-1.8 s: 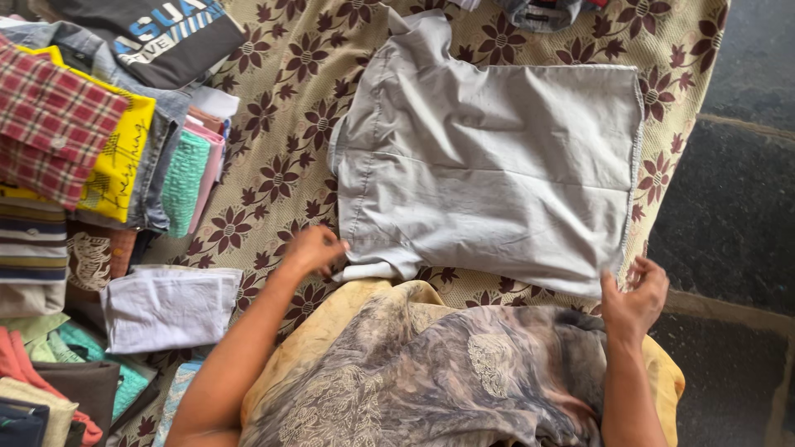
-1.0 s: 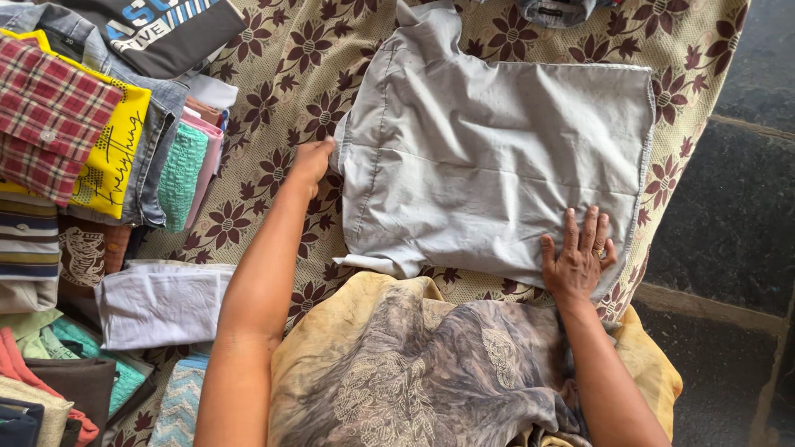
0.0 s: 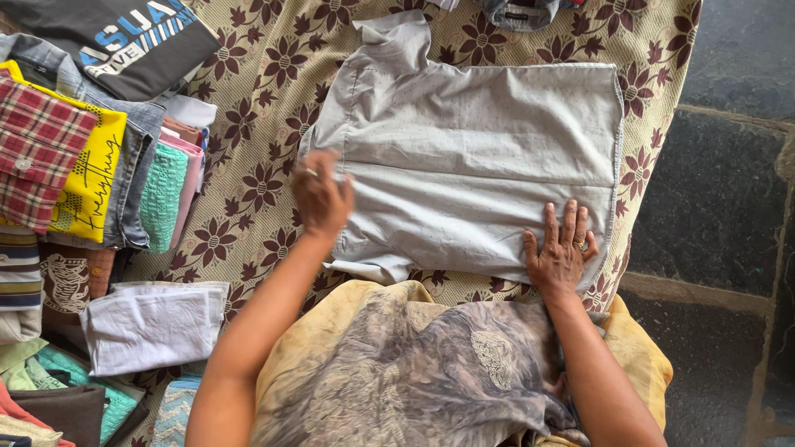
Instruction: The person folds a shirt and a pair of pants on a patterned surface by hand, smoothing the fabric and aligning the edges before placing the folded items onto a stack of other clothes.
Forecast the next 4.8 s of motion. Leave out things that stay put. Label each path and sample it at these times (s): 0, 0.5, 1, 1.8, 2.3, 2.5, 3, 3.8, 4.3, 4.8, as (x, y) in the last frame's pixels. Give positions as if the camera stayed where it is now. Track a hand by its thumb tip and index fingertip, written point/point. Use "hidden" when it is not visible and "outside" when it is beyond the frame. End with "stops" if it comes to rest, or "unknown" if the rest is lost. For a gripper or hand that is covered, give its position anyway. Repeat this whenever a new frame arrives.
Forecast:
light grey short-sleeved shirt: (460, 164) (460, 167) (464, 162) (475, 160) (471, 153) (469, 156) (474, 159) (488, 168) (477, 172) (480, 162)
left hand: (346, 176)/(332, 156) (384, 283)/(362, 221) (396, 287)/(397, 240) (390, 278)/(401, 260) (384, 277)/(401, 262) (385, 280)/(400, 263) (378, 274)/(391, 260) (359, 172)/(362, 152) (351, 96)/(362, 87) (354, 92)/(352, 68)
right hand: (528, 233)/(551, 204) (530, 234)/(552, 202) (514, 216)/(529, 179) (572, 72)/(576, 52) (457, 66)/(463, 55) (461, 53)/(465, 48) (545, 96)/(571, 61) (574, 190)/(607, 160) (561, 194)/(590, 171) (566, 192)/(594, 169)

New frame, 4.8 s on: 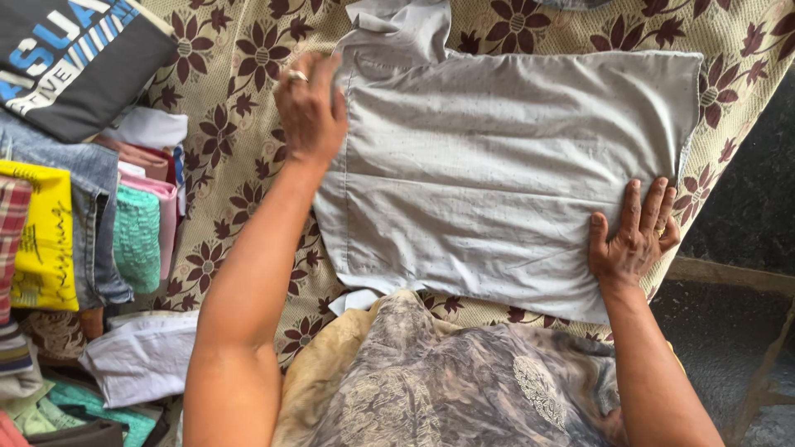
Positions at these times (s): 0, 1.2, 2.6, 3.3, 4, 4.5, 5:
light grey short-sleeved shirt: (497, 178) (483, 167) (491, 167) (496, 135) (494, 133) (481, 181) (483, 186)
left hand: (338, 89)/(333, 58) (398, 281)/(381, 225) (345, 268)/(344, 241) (317, 214)/(303, 193) (332, 208)/(333, 206) (309, 249)/(307, 253) (317, 248)/(306, 237)
right hand: (599, 212)/(636, 180) (586, 243)/(624, 208) (640, 276)/(651, 262) (663, 239)/(686, 233) (659, 219)/(652, 226) (642, 275)/(634, 283) (641, 265)/(660, 259)

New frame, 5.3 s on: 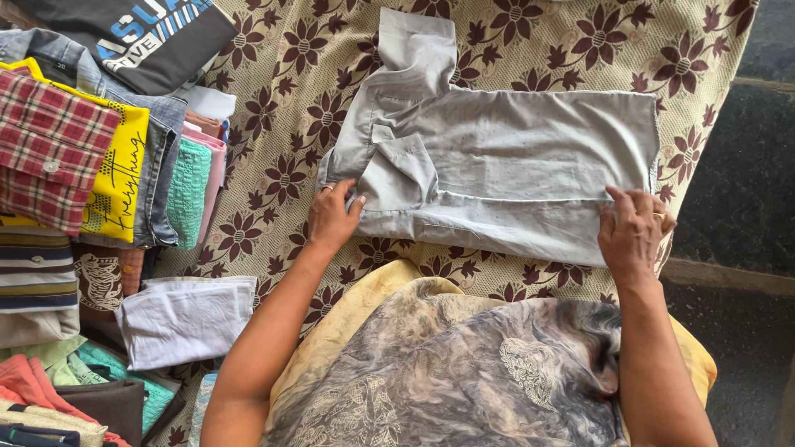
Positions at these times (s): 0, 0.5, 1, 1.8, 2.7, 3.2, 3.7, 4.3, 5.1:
left hand: (362, 201)/(353, 184) (383, 224)/(381, 211) (384, 207)/(381, 190) (426, 161)/(413, 161) (368, 193)/(343, 175) (362, 182)/(350, 168) (384, 175)/(383, 154) (383, 128)/(373, 97) (349, 145)/(347, 139)
right hand: (606, 208)/(612, 198) (526, 221)/(536, 193) (559, 225)/(588, 188) (560, 220)/(589, 187) (558, 219)/(587, 186) (557, 221)/(586, 188) (548, 212)/(566, 173) (608, 125)/(631, 90) (687, 171)/(691, 174)

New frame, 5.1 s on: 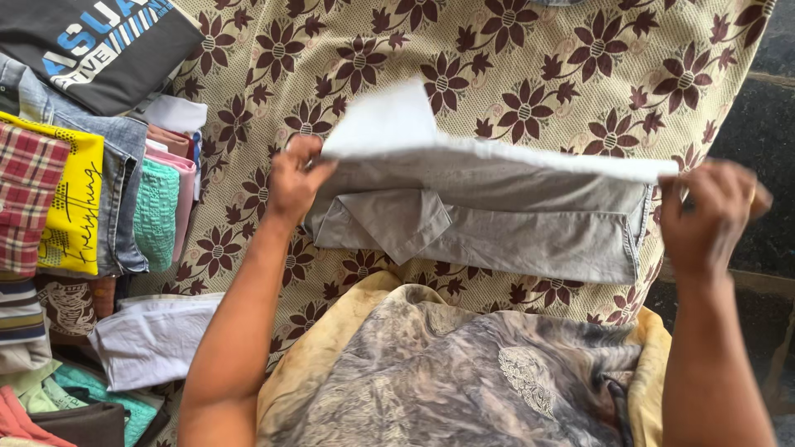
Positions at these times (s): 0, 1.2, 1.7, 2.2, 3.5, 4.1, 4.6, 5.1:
light grey short-sleeved shirt: (481, 201) (473, 213) (470, 214) (472, 212) (476, 216) (477, 215) (479, 210) (475, 208)
left hand: (332, 166)/(329, 160) (367, 191)/(344, 153) (371, 189)/(352, 149) (375, 178)/(353, 143) (359, 260)/(376, 258) (393, 240)/(400, 232) (366, 199)/(373, 179) (368, 189)/(362, 161)
right hand: (672, 189)/(676, 193) (504, 217)/(523, 175) (559, 217)/(600, 181) (586, 251)/(626, 228) (547, 212)/(573, 174) (417, 284)/(429, 219) (438, 226)/(445, 190) (446, 219)/(455, 197)

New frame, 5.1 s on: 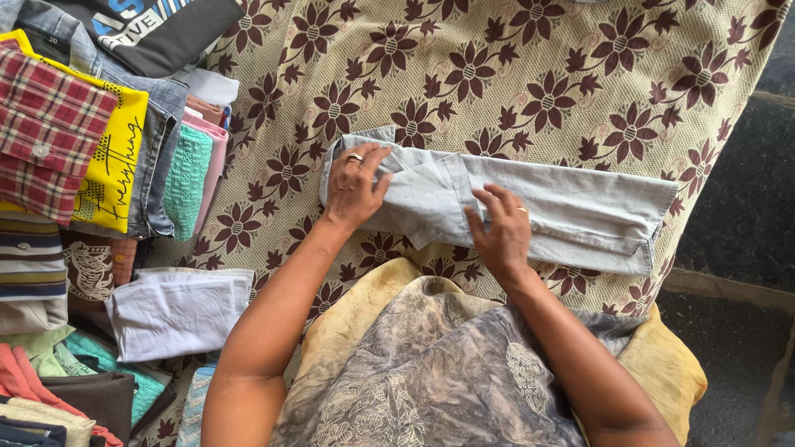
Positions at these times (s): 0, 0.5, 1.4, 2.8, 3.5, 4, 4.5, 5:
light grey short-sleeved shirt: (497, 202) (499, 207) (495, 212) (500, 205) (503, 201) (474, 191) (432, 191) (415, 184)
left hand: (390, 176)/(386, 148) (403, 179)/(391, 138) (425, 238)/(435, 193) (424, 242)/(424, 199) (413, 227)/(402, 188) (391, 188)/(410, 183) (394, 201)/(391, 191) (348, 177)/(339, 156)
right hand: (466, 212)/(477, 190) (579, 195)/(609, 157) (656, 192)/(664, 168) (616, 213)/(656, 191) (644, 224)/(652, 217) (564, 197)/(566, 175) (451, 243)/(447, 221) (495, 216)/(502, 203)

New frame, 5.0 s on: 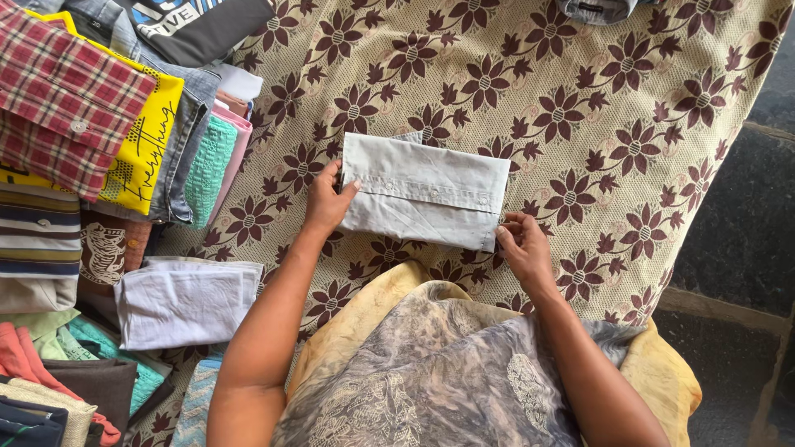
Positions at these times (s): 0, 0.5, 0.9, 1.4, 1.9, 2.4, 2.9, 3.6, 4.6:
light grey short-sleeved shirt: (424, 192) (427, 196) (493, 210) (489, 210) (493, 215) (465, 211) (457, 181) (453, 178) (458, 187)
left hand: (358, 182)/(350, 162) (357, 190)/(347, 174) (415, 209)/(413, 179) (433, 239)/(434, 194) (443, 232)/(441, 210) (399, 169)/(464, 185) (394, 185)/(400, 178) (407, 196)/(399, 181) (441, 245)/(444, 239)
right hand: (500, 229)/(507, 216) (496, 217)/(496, 212) (586, 232)/(602, 214) (526, 213)/(549, 181) (562, 225)/(581, 208) (501, 271)/(485, 276) (471, 294)/(465, 265) (451, 282)/(454, 233) (489, 248)/(489, 246)

